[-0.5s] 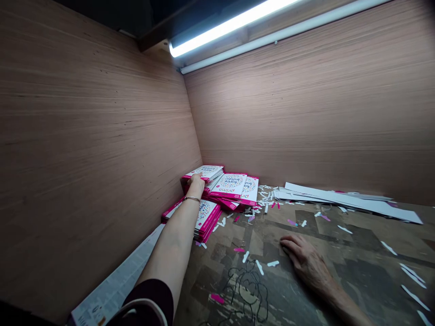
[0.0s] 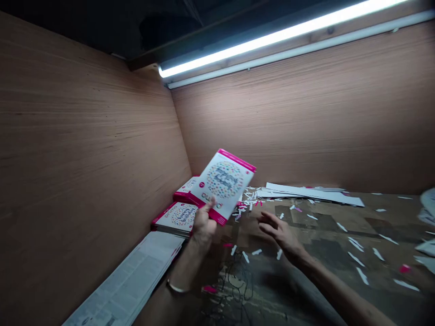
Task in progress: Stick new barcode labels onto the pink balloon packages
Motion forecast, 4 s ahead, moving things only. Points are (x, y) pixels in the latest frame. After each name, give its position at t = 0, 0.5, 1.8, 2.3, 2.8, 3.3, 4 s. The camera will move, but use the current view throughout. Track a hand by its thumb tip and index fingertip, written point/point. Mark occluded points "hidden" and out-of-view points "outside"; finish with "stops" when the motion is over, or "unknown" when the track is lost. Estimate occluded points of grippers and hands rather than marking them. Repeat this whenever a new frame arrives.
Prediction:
first stack of pink balloon packages: (223, 185) (291, 248) (290, 230) (287, 227) (274, 235) (273, 234) (271, 232)
right hand: (261, 225)/(260, 215) (303, 261)/(304, 248) (293, 242)/(292, 231) (293, 242)/(295, 231) (282, 233)/(285, 220) (303, 227)/(314, 195) (294, 254)/(291, 241)

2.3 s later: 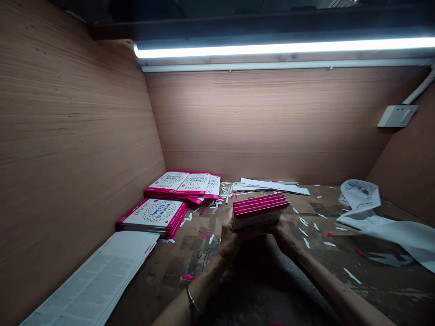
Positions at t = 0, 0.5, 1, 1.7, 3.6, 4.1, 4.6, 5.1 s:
first stack of pink balloon packages: (258, 212) (248, 220) (247, 219) (245, 216) (235, 247) (239, 254) stops
white paper strip: hidden hidden hidden hidden (272, 188) (255, 208) (252, 240) (251, 238)
left hand: (258, 229)/(250, 212) (248, 212)/(246, 205) unknown
right hand: (262, 226)/(263, 217) (254, 218)/(256, 209) (270, 210)/(278, 185) (263, 233)/(261, 224) (259, 188)/(260, 189) (258, 202)/(262, 206) (259, 232)/(263, 237) (257, 230)/(262, 234)

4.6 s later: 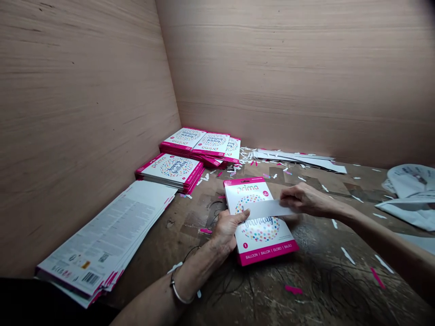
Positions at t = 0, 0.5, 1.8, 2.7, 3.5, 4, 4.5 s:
first stack of pink balloon packages: (258, 220) (261, 218) (250, 252) (257, 259) (267, 282) (286, 287) (266, 262)
white paper strip: (272, 208) (272, 207) hidden (320, 175) stops
white paper strip: hidden hidden (301, 150) (267, 241) (265, 254) (273, 254) (266, 245)
left hand: (251, 212)/(249, 206) (252, 213)/(250, 203) (239, 244)/(236, 232) (249, 251)/(244, 236) (242, 270)/(243, 244) (263, 270)/(265, 249) (254, 258)/(250, 240)
right hand: (283, 202)/(286, 208) (284, 201)/(287, 205) (304, 147)/(298, 149) (280, 232)/(284, 237) (276, 224)/(277, 230) unknown

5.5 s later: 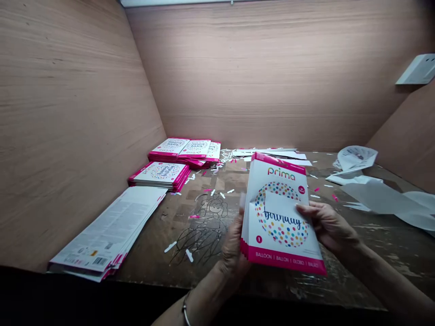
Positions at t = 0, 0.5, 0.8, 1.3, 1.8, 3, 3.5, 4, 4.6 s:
first stack of pink balloon packages: (282, 215) (269, 230) (262, 230) (261, 232) (260, 232) (262, 225) (260, 225) (261, 230) (261, 231)
white barcode label: hidden hidden outside outside outside outside (409, 314) (360, 260) (264, 229)
white paper strip: (279, 203) (267, 221) (262, 224) (261, 225) (261, 225) (264, 222) (264, 222) (265, 226) (264, 226)
left hand: (244, 207)/(260, 210) (238, 207)/(235, 210) (240, 224)/(244, 224) (245, 226)/(244, 227) (254, 231)/(247, 227) (254, 261)/(261, 224) (253, 260)/(260, 224) (261, 270)/(253, 227) (261, 272)/(252, 217)
right hand: (293, 208)/(290, 205) (279, 224)/(278, 228) (269, 225)/(279, 235) (270, 239)/(262, 223) (267, 244)/(260, 222) (313, 248)/(307, 229) (431, 321)/outside (344, 245)/(350, 262) (265, 224)/(270, 229)

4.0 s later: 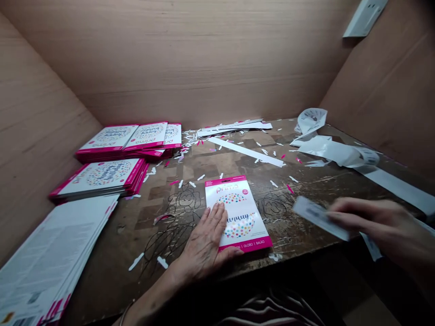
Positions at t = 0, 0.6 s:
white barcode label: (321, 218) (239, 211)
right hand: (309, 212)/(314, 223) (238, 207)/(244, 210)

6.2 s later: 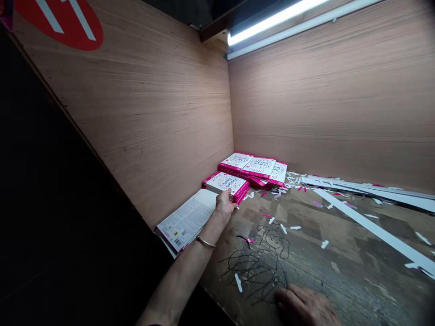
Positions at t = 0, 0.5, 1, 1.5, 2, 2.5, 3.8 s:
second stack of pink balloon packages: (226, 186) (226, 171) (259, 196) (346, 260) (360, 270) (364, 271) (360, 272)
left hand: (230, 187)/(231, 189) (227, 166)/(229, 170) unknown

